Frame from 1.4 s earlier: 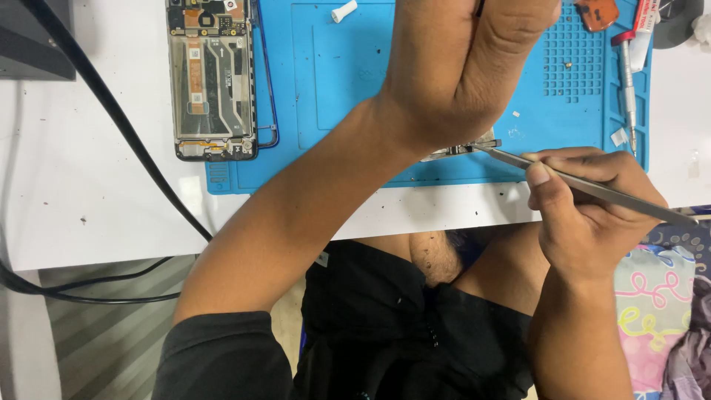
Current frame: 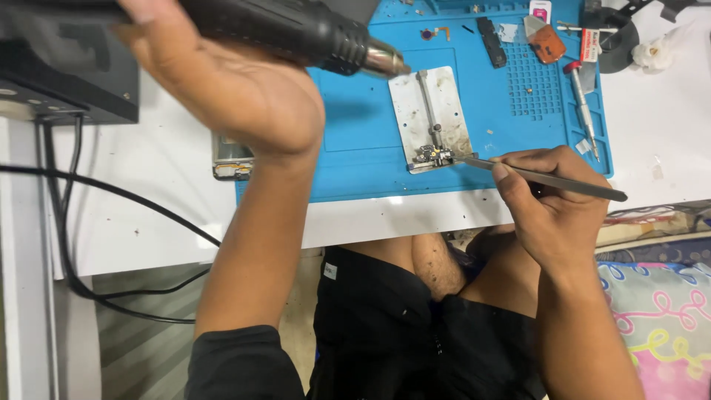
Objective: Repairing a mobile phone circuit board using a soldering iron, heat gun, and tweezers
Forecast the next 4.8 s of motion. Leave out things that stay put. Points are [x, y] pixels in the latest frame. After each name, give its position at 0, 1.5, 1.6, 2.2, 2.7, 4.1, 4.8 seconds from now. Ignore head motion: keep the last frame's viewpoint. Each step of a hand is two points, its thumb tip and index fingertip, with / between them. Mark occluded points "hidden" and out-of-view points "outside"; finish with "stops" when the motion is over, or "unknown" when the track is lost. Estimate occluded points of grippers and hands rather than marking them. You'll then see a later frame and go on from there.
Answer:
black heat gun: [283, 31] [63, 75] [65, 73] [79, 108] [79, 108] [83, 95] [79, 89]
metal tweezers: [540, 178] [534, 175] [534, 175] [543, 187] [525, 182] [535, 184] [537, 183]
left hand: [113, 25]/outside [102, 128]/[144, 119] [133, 124]/[160, 114] [509, 318]/[493, 303] [489, 324]/[491, 307] [114, 104]/[87, 108] [101, 72]/[106, 111]
right hand: [502, 164]/[510, 168] [497, 161]/[504, 161] [497, 161]/[504, 161] [500, 168]/[513, 176] [504, 171]/[519, 187] [500, 166]/[508, 178] [500, 165]/[514, 173]

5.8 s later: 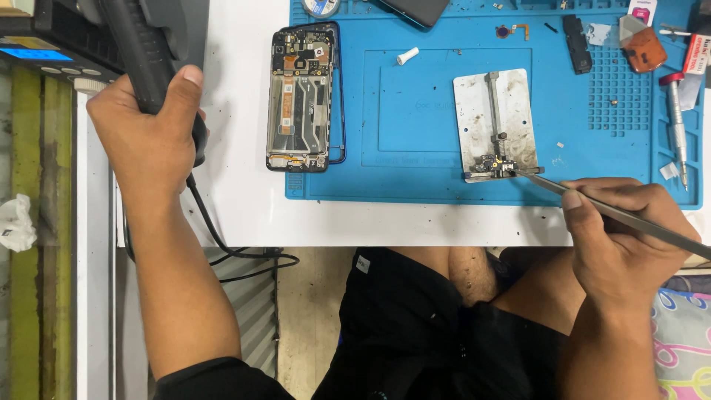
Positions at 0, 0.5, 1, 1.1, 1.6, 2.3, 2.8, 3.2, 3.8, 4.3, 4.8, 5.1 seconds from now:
black heat gun: [148, 67] [145, 64] [149, 70] [146, 67] [146, 65] [123, 63] [128, 60] [141, 60] [150, 66] [225, 100] stops
metal tweezers: [620, 217] [618, 216] [615, 214] [614, 214] [616, 216] [617, 217] [616, 217] [614, 216] [618, 218] [618, 216] [613, 218] [638, 207]
left hand: [194, 70]/[183, 114] [164, 94]/[185, 95] [156, 121]/[184, 102] [158, 123]/[184, 100] [158, 121]/[184, 102] [117, 109]/[162, 89] [122, 109]/[164, 91] [141, 111]/[174, 100] [153, 124]/[151, 108] [425, 151]/[420, 131] [506, 96]/[501, 105] [484, 100]/[479, 113]
right hand: [575, 189]/[591, 200] [574, 191]/[591, 201] [573, 190]/[590, 200] [574, 190]/[591, 202] [572, 192]/[590, 203] [572, 193]/[591, 203] [572, 192]/[589, 203] [572, 192]/[589, 203] [571, 191]/[587, 203] [571, 191]/[587, 204] [575, 198]/[594, 204] [606, 189]/[629, 193]

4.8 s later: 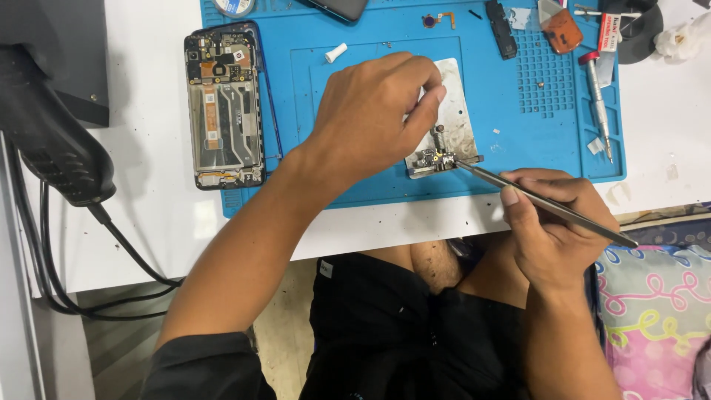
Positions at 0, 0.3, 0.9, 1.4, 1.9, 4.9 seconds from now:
metal tweezers: [547, 204] [567, 193] [596, 129] [571, 119] [563, 129] [563, 129]
left hand: [432, 92]/[430, 102] [413, 97]/[410, 110] [392, 67]/[388, 76] [404, 85]/[403, 96] [415, 138]/[419, 136] [375, 71]/[349, 77]
right hand: [511, 187]/[529, 191] [539, 175]/[559, 177] [586, 133]/[601, 120] [579, 163]/[589, 157] [574, 167]/[584, 171] unknown

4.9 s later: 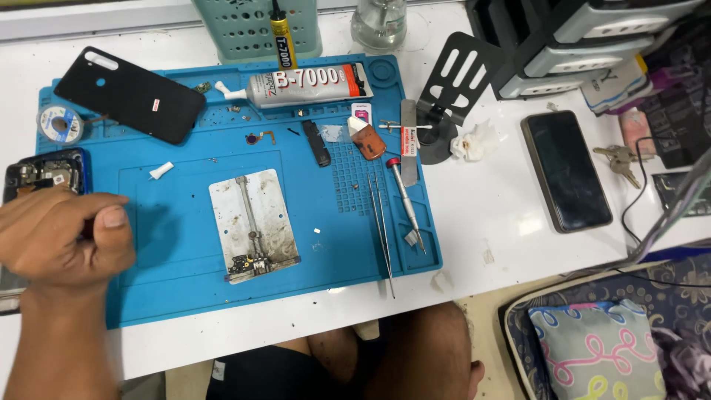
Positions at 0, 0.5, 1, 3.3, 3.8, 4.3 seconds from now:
green-handled soldering iron: hidden hidden hidden [631, 366] [613, 357] [608, 349]
flux syringe: hidden hidden hidden hidden [105, 227] [131, 235]
left hand: [110, 211]/[121, 207] [73, 250]/[107, 243] [112, 256]/[135, 258] [49, 81]/[99, 77] [98, 230]/[122, 201] [138, 264]/[175, 207]

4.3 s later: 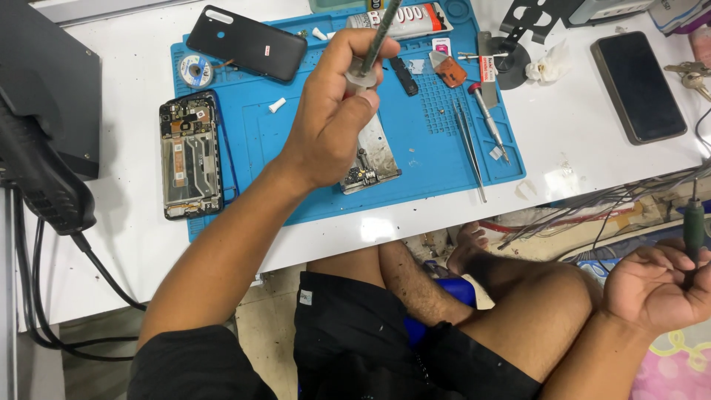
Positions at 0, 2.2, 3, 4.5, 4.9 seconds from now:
green-handled soldering iron: [693, 228] hidden [594, 216] stops
flux syringe: [363, 72] [325, 129] stops
left hand: [369, 93]/[394, 49] [290, 76]/[315, 94] [279, 86]/[308, 103] [279, 88]/[311, 106] [280, 90]/[312, 108]
right hand: [708, 265]/[704, 263] [671, 274]/[673, 253] [622, 259]/[615, 245] stops

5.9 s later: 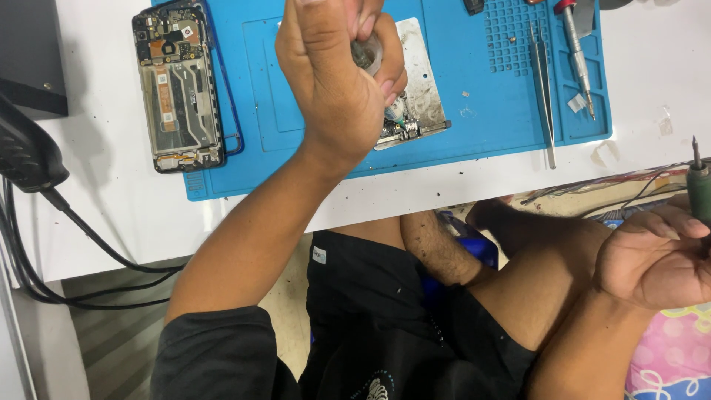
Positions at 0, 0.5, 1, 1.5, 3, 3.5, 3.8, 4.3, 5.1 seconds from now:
flux syringe: [375, 69] [373, 66] [369, 66] [374, 63] [388, 66] [396, 69] [396, 69] stops
left hand: outside/[366, 33] outside/[360, 32] outside/[362, 33] outside/[365, 33] outside/[388, 33] [346, 6]/[389, 50] [348, 8]/[392, 51] [357, 9]/[393, 58] [358, 9]/[394, 55]

